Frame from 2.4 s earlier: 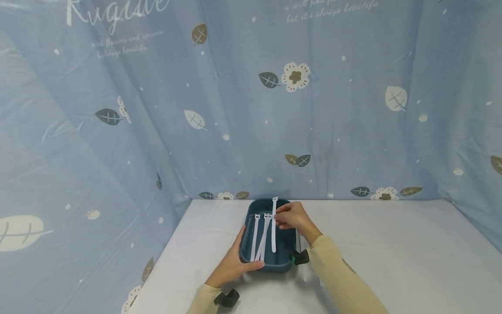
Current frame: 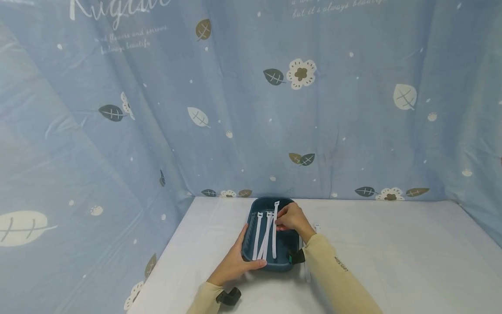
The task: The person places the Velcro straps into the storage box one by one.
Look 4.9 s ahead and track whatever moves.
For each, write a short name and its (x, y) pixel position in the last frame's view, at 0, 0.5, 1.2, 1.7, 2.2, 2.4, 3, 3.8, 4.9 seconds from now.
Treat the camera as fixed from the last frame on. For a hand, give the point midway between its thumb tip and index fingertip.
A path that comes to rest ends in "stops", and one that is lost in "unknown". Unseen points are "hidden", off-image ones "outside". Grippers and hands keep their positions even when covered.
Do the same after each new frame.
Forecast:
right hand: (275, 222) (274, 222) (275, 222) (276, 222) (276, 220) (276, 218) (291, 209) (318, 211) (325, 226)

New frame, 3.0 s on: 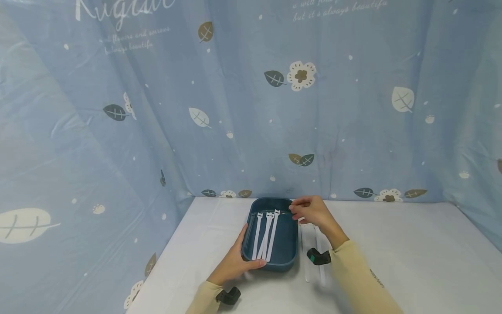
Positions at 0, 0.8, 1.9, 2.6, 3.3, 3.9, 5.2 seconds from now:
right hand: (290, 208) (318, 211) (324, 226) (324, 230) (324, 235) (322, 238) (320, 242)

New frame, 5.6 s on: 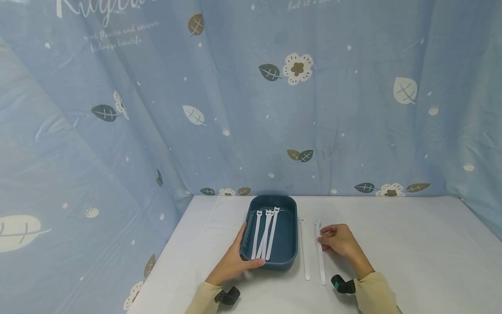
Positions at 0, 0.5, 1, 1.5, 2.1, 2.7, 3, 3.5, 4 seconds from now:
white Velcro strap: (321, 254) (320, 251) (321, 249) (321, 246) (321, 243) (318, 241) (316, 240) (311, 234) (307, 228)
right hand: (320, 239) (321, 237) (322, 236) (323, 232) (321, 229) (320, 226) (318, 225) (313, 220) (308, 213)

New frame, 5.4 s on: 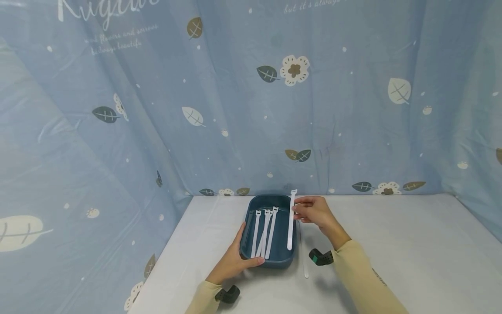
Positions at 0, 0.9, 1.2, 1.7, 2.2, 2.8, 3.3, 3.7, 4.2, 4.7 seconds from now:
white Velcro strap: (291, 220) (285, 219) (282, 220) (279, 221) (277, 224) (276, 225) (275, 225) (275, 225) (280, 234) (280, 234)
right hand: (293, 206) (286, 207) (284, 208) (282, 210) (279, 213) (277, 214) (277, 215) (277, 215) (277, 213) (283, 204)

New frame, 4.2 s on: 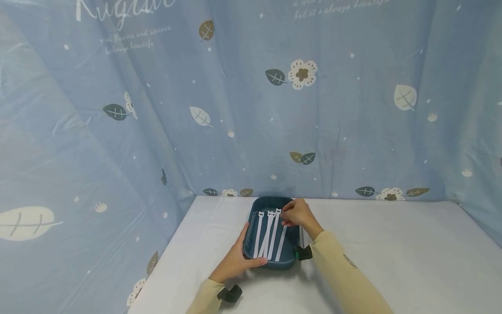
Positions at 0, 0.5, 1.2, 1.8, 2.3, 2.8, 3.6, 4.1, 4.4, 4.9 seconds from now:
right hand: (281, 215) (287, 205) (306, 210) (312, 221) (313, 226) (312, 230) (309, 239) stops

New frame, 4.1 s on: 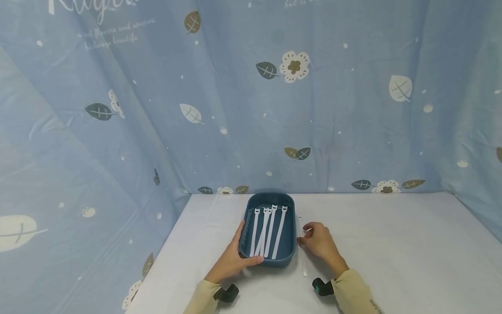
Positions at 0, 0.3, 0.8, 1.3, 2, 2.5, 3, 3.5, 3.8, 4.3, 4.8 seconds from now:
white Velcro strap: (302, 247) (303, 247) (304, 246) (306, 245) (305, 241) (306, 237) (306, 235) (306, 231) (304, 230) (300, 225) (294, 223)
right hand: (302, 238) (302, 238) (305, 237) (309, 237) (307, 234) (308, 231) (308, 228) (308, 225) (307, 224) (303, 219) (296, 215)

